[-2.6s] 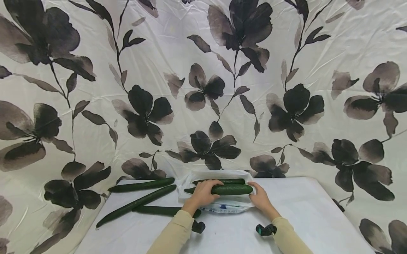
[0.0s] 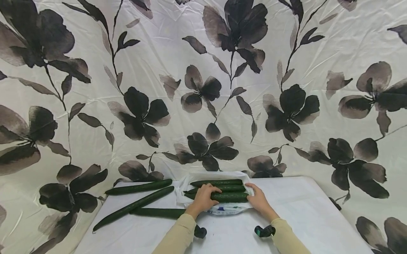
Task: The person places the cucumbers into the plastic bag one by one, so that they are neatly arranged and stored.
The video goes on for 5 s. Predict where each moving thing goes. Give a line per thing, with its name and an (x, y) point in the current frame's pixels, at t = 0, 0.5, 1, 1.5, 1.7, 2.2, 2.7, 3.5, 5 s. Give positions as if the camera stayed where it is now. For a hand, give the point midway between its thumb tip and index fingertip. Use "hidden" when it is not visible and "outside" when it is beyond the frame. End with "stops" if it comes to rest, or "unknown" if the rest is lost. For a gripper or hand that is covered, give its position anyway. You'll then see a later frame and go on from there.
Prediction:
left hand: (215, 196) (213, 196) (207, 194) (190, 196) (185, 200) (173, 206) (161, 210) (160, 217) (168, 213)

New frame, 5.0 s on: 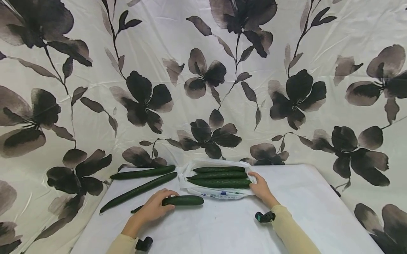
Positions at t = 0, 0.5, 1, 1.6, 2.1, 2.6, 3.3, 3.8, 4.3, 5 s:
green cucumber: (167, 202) (175, 187) (182, 175) (191, 168) (199, 166) (207, 164) (212, 165) (215, 166) stops
left hand: (172, 199) (179, 186) (185, 173) (193, 168) (201, 165) (208, 163) (214, 163) (217, 164) (219, 165) (219, 167)

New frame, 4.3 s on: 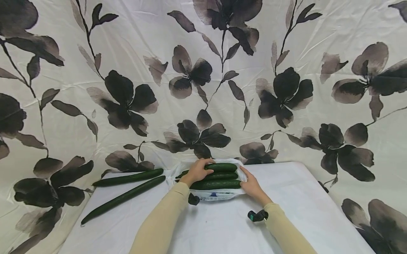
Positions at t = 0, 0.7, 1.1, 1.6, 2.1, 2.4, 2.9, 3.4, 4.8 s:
left hand: (209, 166) (209, 168) (207, 169) (202, 167) (192, 169) (185, 170) (170, 176) (158, 181) (128, 188)

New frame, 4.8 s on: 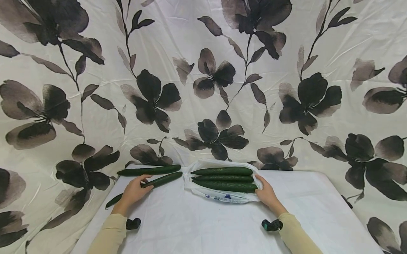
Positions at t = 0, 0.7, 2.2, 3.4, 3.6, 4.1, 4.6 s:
long green cucumber: (142, 186) (143, 187) (147, 177) (183, 173) (190, 173) (203, 173) (214, 174)
left hand: (148, 180) (149, 183) (152, 175) (186, 171) (192, 171) (203, 172) (214, 172)

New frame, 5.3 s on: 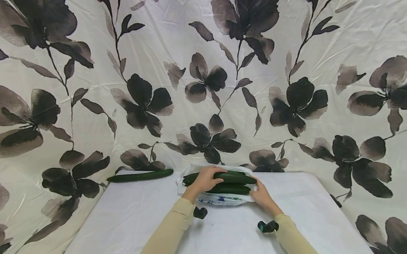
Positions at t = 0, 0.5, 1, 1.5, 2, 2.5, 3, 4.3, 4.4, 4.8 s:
left hand: (220, 175) (220, 175) (217, 177) (216, 179) (215, 180) (214, 180) (213, 179) (179, 176) (175, 176) (158, 180)

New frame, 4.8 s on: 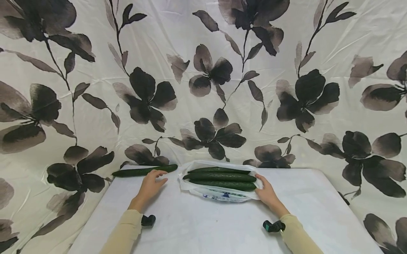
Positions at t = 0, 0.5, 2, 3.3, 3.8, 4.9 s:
green cucumber: (145, 171) (145, 171) (144, 173) (143, 175) (155, 170) (182, 162)
left hand: (162, 175) (145, 173) (144, 170) (147, 171) (158, 167) (185, 160)

